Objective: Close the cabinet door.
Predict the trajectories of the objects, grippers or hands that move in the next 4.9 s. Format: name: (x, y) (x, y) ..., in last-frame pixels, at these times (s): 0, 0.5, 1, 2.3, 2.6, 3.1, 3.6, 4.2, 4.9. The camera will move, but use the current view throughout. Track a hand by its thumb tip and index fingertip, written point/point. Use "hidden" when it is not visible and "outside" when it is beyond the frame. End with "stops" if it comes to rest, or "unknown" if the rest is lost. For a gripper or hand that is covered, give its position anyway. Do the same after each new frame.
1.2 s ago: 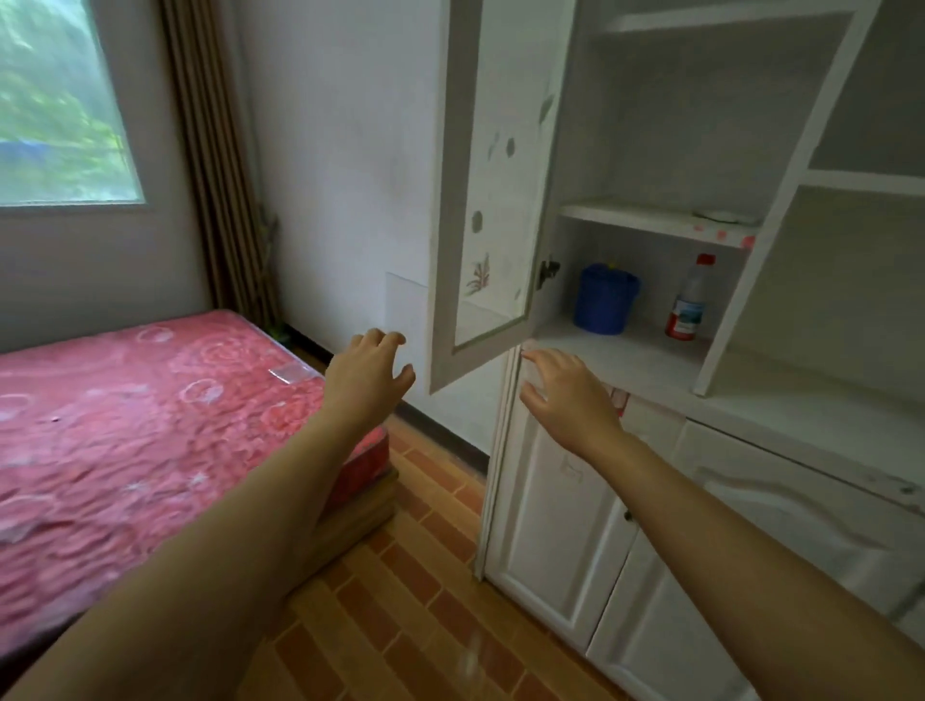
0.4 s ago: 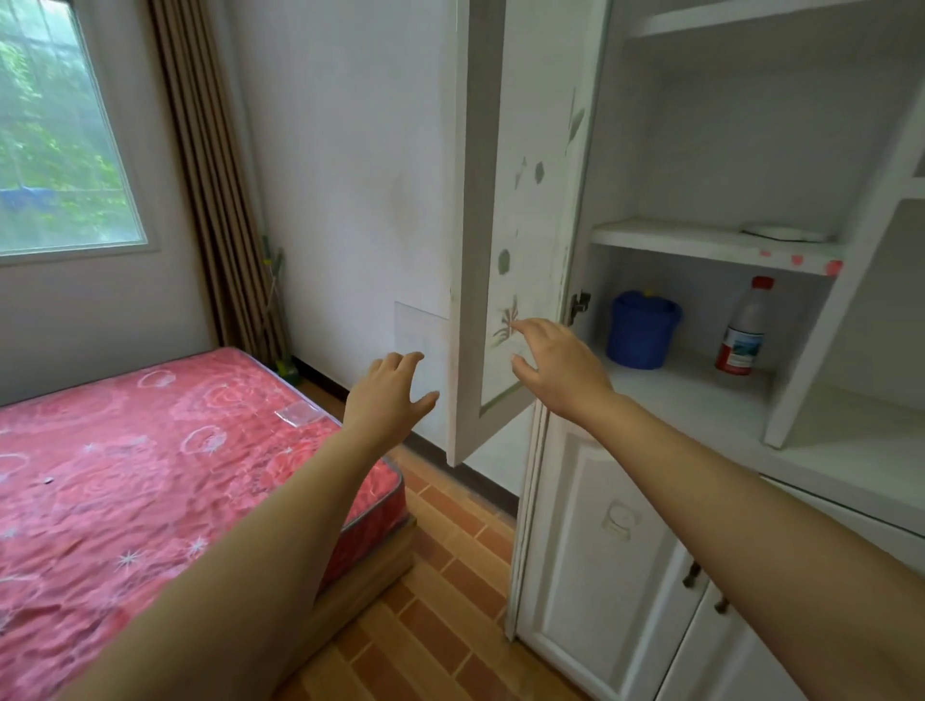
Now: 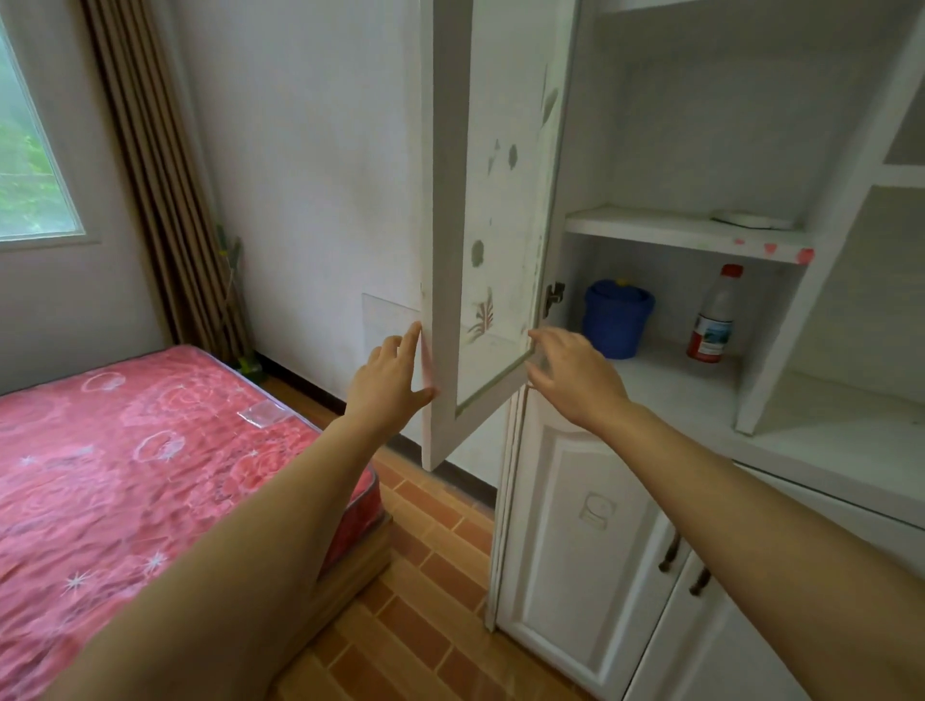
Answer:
white-framed glass cabinet door: (494, 210) (498, 214) (541, 220) (708, 217) (702, 212) (697, 206) stops
left hand: (442, 389)/(416, 319) (447, 391)/(430, 328) (513, 407)/(491, 343) (709, 417)/(700, 343) (684, 404)/(692, 331) (686, 356)/(694, 296) (701, 351)/(705, 292) (708, 344)/(710, 287) (706, 343)/(710, 286)
right hand: (530, 358)/(529, 329) (598, 388)/(599, 353) (679, 407)/(677, 366) outside/(922, 401) (857, 394)/(851, 332) (787, 347)/(779, 296) (807, 337)/(796, 290) (812, 324)/(804, 277) (810, 321)/(798, 277)

